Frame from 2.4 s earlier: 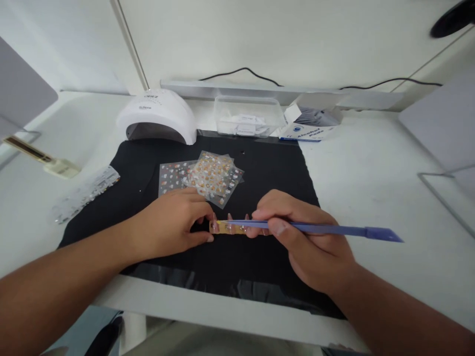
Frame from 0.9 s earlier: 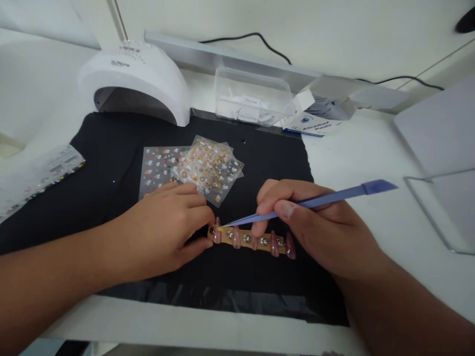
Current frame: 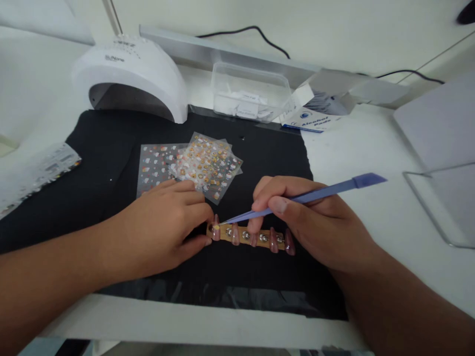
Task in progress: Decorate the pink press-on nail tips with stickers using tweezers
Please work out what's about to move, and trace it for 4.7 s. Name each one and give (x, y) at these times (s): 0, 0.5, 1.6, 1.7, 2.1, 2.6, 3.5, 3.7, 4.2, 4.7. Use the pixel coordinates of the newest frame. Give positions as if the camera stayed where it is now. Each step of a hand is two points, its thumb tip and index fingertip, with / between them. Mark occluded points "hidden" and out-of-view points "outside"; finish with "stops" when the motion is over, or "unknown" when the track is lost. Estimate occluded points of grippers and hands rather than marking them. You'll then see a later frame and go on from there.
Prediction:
purple tweezers: (303, 199) (303, 198) (305, 200) (305, 199) (304, 199) (304, 199) (337, 186) (355, 181) (379, 177) (376, 177)
left hand: (209, 230)/(209, 230) (208, 231)/(207, 229) (203, 233)/(213, 217) (201, 232)/(213, 222) (197, 236)/(211, 239) (202, 237)/(216, 240) (204, 228)/(221, 240) (207, 224)/(223, 238) (206, 223)/(223, 240) (204, 214)/(227, 233)
right hand: (258, 195)/(258, 213) (259, 192)/(256, 211) (259, 197)/(256, 214) (257, 196)/(254, 214) (257, 200)/(256, 216) (257, 201)/(256, 215) (295, 177)/(283, 198) (313, 163)/(297, 186) (372, 142)/(333, 168) (361, 146)/(331, 168)

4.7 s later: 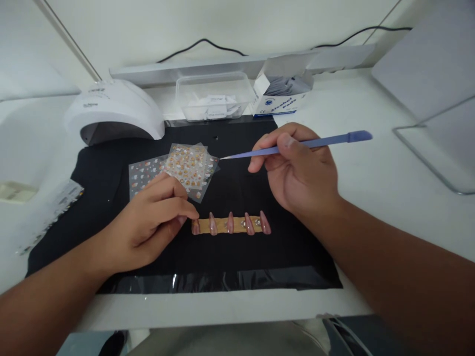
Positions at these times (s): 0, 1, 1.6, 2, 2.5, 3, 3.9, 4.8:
purple tweezers: (297, 146) (303, 146) (288, 147) (287, 151) (277, 166) (280, 158) (273, 179) (305, 161)
clear sheet of yellow stickers: (189, 170) (189, 170) (195, 170) (197, 171) (198, 165) (196, 172) (197, 167) (213, 157)
left hand: (180, 210)/(200, 222) (169, 178)/(171, 163) (192, 187)/(198, 147) (194, 181)/(200, 147) (201, 184)/(210, 158) (201, 175)/(204, 146) (211, 182)/(219, 161) (201, 183)/(202, 134)
right hand: (275, 125)/(267, 148) (281, 131)/(269, 146) (268, 136)/(258, 149) (265, 142)/(255, 154) (265, 164)/(235, 173) (269, 149)/(244, 159) (260, 176)/(231, 184) (297, 151)/(263, 162)

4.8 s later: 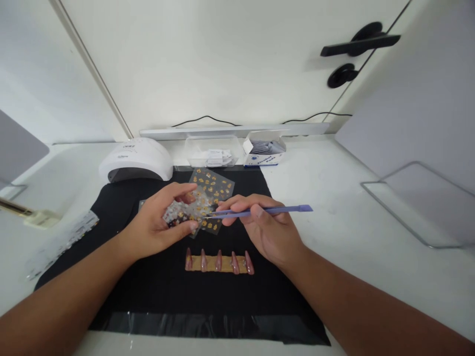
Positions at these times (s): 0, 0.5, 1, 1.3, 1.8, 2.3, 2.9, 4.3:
purple tweezers: (258, 212) (261, 215) (265, 221) (270, 229) (274, 238) (274, 241) (273, 243) (284, 248)
clear sheet of yellow stickers: (203, 201) (206, 201) (206, 201) (209, 199) (211, 200) (210, 200) (210, 200) (211, 211)
left hand: (193, 221)/(196, 185) (195, 220)/(199, 201) (196, 223)/(201, 201) (194, 224)/(201, 204) (194, 226)/(200, 206) (193, 224)/(200, 206) (192, 223)/(199, 205) (197, 244)/(206, 219)
right hand: (252, 205)/(234, 210) (255, 214)/(235, 212) (258, 222)/(235, 216) (260, 230)/(233, 222) (257, 243)/(231, 230) (256, 248)/(231, 235) (256, 253)/(231, 239) (272, 256)/(237, 242)

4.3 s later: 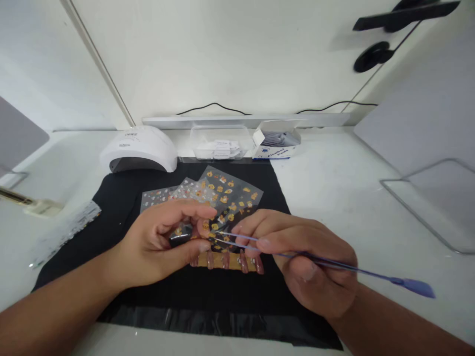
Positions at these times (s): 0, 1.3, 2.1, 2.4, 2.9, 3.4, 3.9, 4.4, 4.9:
purple tweezers: (319, 261) (342, 284) (347, 289) (346, 290) (341, 287) (336, 283) (328, 281) (333, 282) (342, 257)
left hand: (205, 243)/(216, 216) (202, 238)/(214, 224) (208, 246)/(220, 237) (210, 245)/(220, 238) (211, 245)/(220, 240) (206, 246)/(222, 239) (204, 250)/(217, 232) (205, 238)/(204, 204) (193, 229)/(209, 211)
right hand: (300, 268)/(257, 248) (325, 303)/(269, 268) (322, 311)/(276, 274) (322, 307)/(276, 276) (325, 308)/(271, 277) (330, 308)/(271, 277) (318, 300)/(263, 279) (314, 290)/(260, 270) (347, 266)/(283, 248)

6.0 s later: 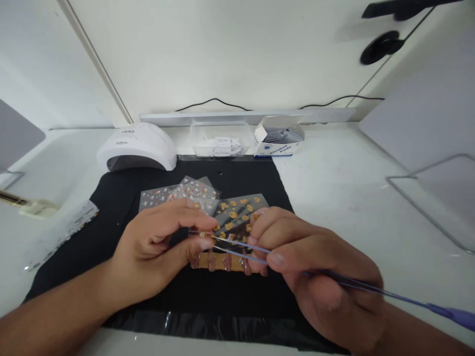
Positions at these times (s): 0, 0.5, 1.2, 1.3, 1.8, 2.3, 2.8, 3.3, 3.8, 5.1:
purple tweezers: (341, 280) (338, 270) (334, 267) (333, 265) (323, 255) (324, 254) (328, 260) (329, 265) (332, 268) (327, 263)
clear sheet of yellow stickers: (231, 222) (232, 226) (231, 232) (231, 232) (230, 237) (229, 240) (228, 235) stops
left hand: (209, 237)/(221, 229) (207, 241)/(225, 236) (211, 246)/(226, 241) (211, 248)/(227, 242) (210, 253)/(231, 250) (212, 256)/(221, 251) (205, 250)/(220, 245) (206, 248)/(221, 243) (207, 251)/(223, 245) (209, 249)/(224, 221)
right hand: (324, 295)/(265, 270) (318, 276)/(265, 262) (320, 274)/(269, 264) (321, 271)/(270, 262) (326, 259)/(271, 264) (331, 263)/(276, 263) (327, 271)/(270, 262) (325, 268)/(270, 264) (323, 276)/(273, 271) (311, 262)/(266, 258)

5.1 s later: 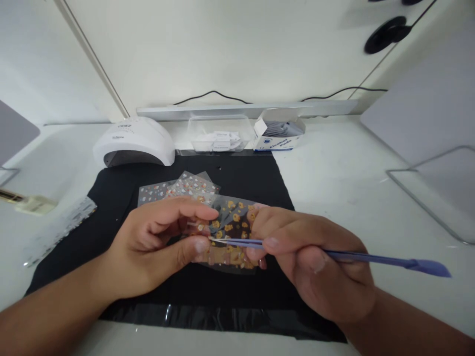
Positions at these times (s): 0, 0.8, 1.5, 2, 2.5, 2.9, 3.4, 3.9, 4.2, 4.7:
purple tweezers: (329, 254) (325, 247) (283, 208) (272, 210) (254, 223) (249, 215) (243, 212) stops
wooden strip with pink nail tips: (227, 256) (227, 256) (227, 256) (225, 268) (205, 290) (207, 280) (210, 273) stops
clear sheet of yellow stickers: (225, 230) (215, 210) (192, 198) stops
small yellow nail sticker: (211, 238) (211, 239) (214, 227) (210, 236) (199, 260) (201, 253) (202, 250) stops
left hand: (208, 243)/(223, 214) (192, 202)/(199, 192) (175, 251)/(182, 231) (192, 255)/(189, 248) (183, 243)/(194, 245) (187, 232)/(200, 236) (197, 232)/(201, 235) (196, 233)/(202, 234) (196, 234)/(202, 233) (182, 228)/(198, 227)
right hand: (311, 253)/(266, 250) (316, 246)/(272, 247) (268, 197)/(254, 209) (256, 200)/(247, 213) (238, 218)/(232, 230) (231, 212)/(228, 226) (226, 210)/(227, 224) stops

